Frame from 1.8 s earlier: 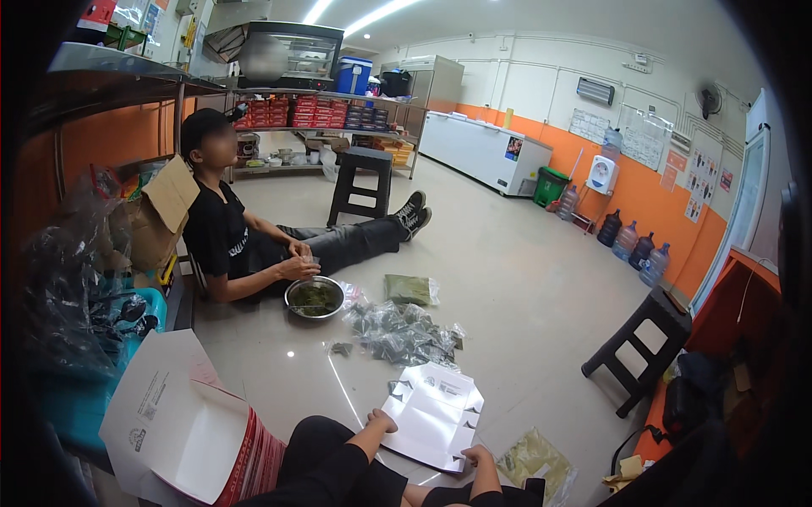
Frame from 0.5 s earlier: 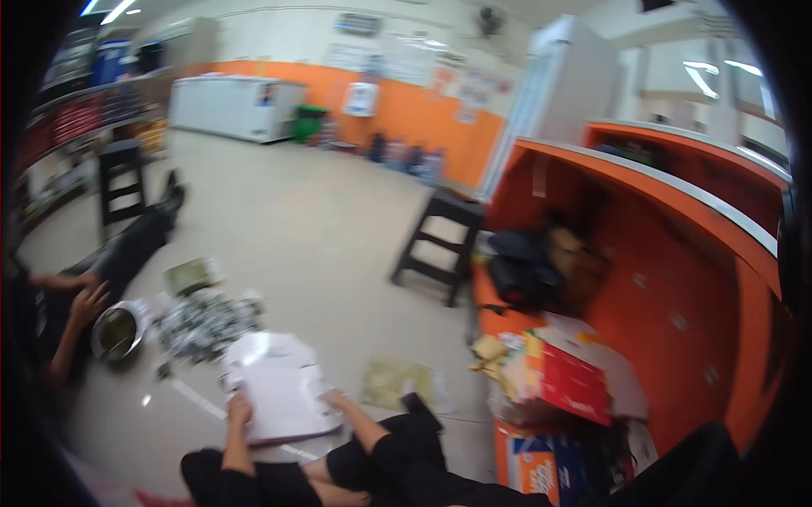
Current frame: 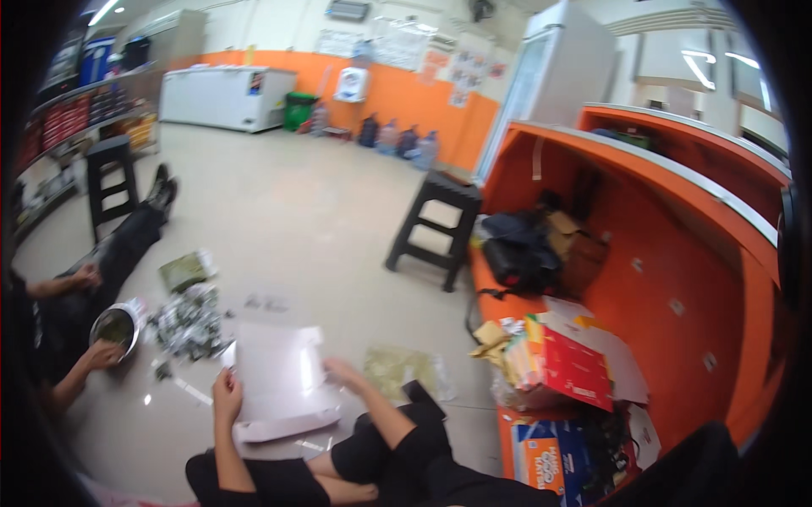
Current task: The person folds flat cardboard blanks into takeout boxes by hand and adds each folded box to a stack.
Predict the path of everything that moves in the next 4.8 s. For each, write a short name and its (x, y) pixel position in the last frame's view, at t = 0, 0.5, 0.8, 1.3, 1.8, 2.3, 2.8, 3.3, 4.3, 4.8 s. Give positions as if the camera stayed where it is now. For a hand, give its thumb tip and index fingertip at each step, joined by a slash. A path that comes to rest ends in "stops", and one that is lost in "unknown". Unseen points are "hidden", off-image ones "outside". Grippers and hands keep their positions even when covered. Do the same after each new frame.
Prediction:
red and white cardboard takeout box: (278, 364) (276, 360) (283, 374) (281, 379) (282, 364) (280, 342) (253, 354) (248, 369) stops
left hand: (235, 378)/(232, 380) (238, 379)/(234, 381) (254, 386)/(249, 385) (244, 375)/(251, 386) (251, 387)/(260, 386) (238, 367)/(230, 353) (283, 378)/(274, 366) (248, 367)/(252, 363) (266, 375)/(268, 370) (267, 375)/(271, 373)
right hand: (320, 363)/(318, 366) (318, 369)/(314, 357) (315, 382)/(314, 384) (314, 362)/(317, 386) (317, 361)/(313, 375) (304, 374)/(303, 373) (297, 379)/(294, 377) (294, 383)/(282, 368) (293, 386)/(280, 373) (292, 388)/(278, 373)

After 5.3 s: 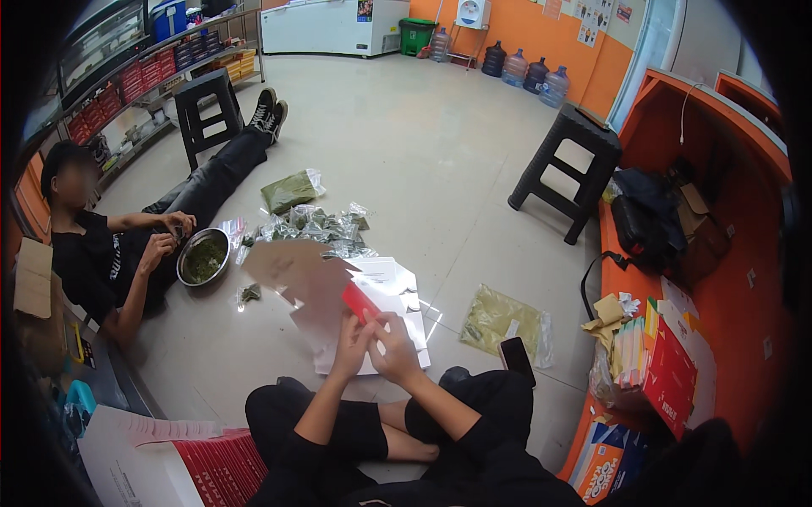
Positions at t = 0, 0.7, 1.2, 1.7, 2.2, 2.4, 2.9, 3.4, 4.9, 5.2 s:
red and white cardboard takeout box: (336, 302) (379, 337) (378, 339) (377, 352) (377, 347) (378, 341) (370, 326) (356, 293) (426, 313) (425, 312)
left hand: (364, 319)/(370, 311) (365, 341)/(372, 333) (373, 352)/(380, 344) (375, 362)/(381, 358) (376, 357)/(376, 333) (372, 344)/(369, 322) (340, 306)/(324, 291) (301, 298)/(279, 299) (380, 330)/(387, 312) (381, 333)/(387, 315)
right hand: (376, 331)/(368, 309) (396, 313)/(403, 298) (390, 340)/(391, 327) (385, 357)/(385, 345) (379, 344)/(378, 340) (382, 348)/(379, 334) (384, 353)/(377, 321) (394, 330)/(394, 290) (405, 303)/(404, 306) (406, 305)/(406, 308)

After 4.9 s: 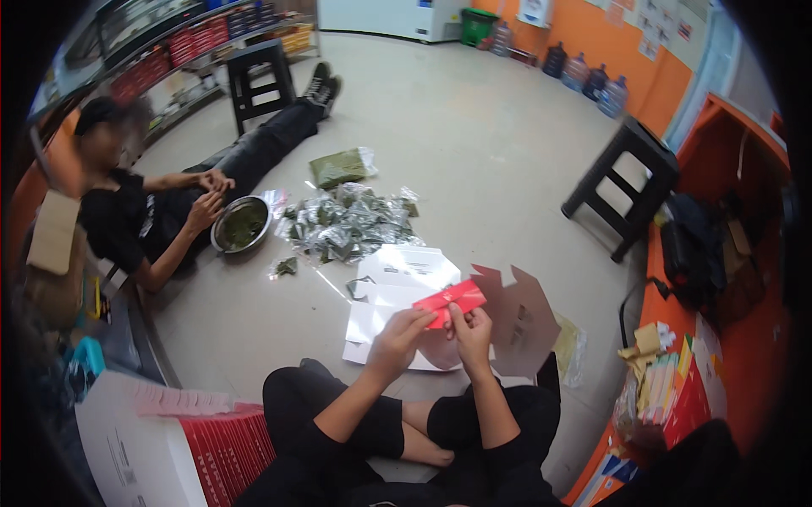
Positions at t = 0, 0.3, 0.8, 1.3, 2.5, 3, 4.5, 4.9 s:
red and white cardboard takeout box: (472, 317) (471, 315) (459, 315) (460, 315) (432, 316) (416, 307) (185, 400) (130, 441)
left hand: (421, 328)/(433, 310) (422, 331)/(432, 313) (421, 330)/(426, 313) (427, 332)/(428, 323) (422, 342)/(411, 293) (409, 338)/(401, 287) (222, 490)/(179, 436) unknown
right hand: (452, 302)/(450, 305) (453, 305)/(451, 308) (438, 313)/(433, 317) (443, 309)/(436, 320) (425, 323)/(423, 317) (444, 308)/(445, 311) (291, 398)/(285, 308) (168, 419)/(161, 366)

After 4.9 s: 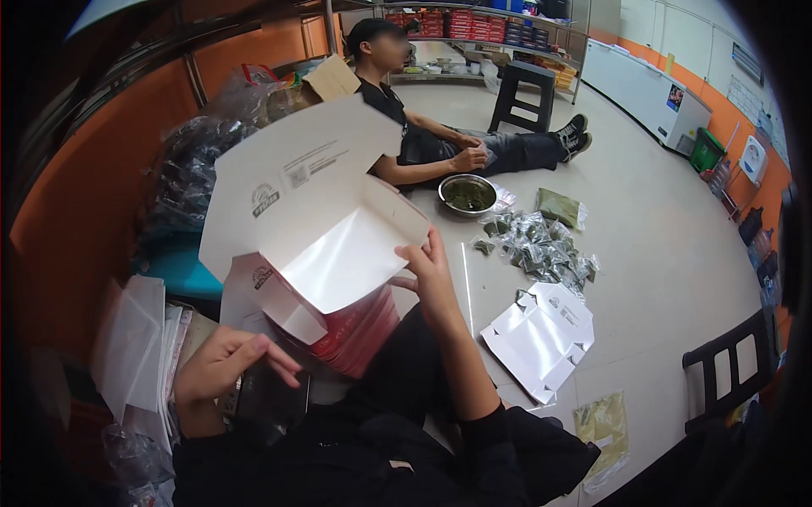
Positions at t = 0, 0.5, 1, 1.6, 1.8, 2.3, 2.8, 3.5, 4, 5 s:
red and white cardboard takeout box: (330, 234) (299, 258) (298, 263) (302, 263) (306, 258) (294, 265) (296, 268) (300, 268) (292, 265) (291, 281)
left hand: (274, 350)/(297, 349) (289, 335)/(297, 327) (286, 338)/(297, 335) (278, 345)/(291, 337) (282, 334)/(301, 300) (365, 239)/(367, 231) (360, 241)/(363, 235) (370, 252)/(379, 240) (334, 232)/(346, 221) (338, 249)/(342, 236)
right hand: (400, 245)/(413, 219) (362, 251)/(378, 229) (370, 248)/(383, 240) (387, 253)/(383, 245) (387, 252)/(381, 244) (383, 252)/(379, 242) (378, 248)/(378, 245) (388, 250)/(382, 245) (374, 253)/(378, 244) (346, 242)/(337, 241)

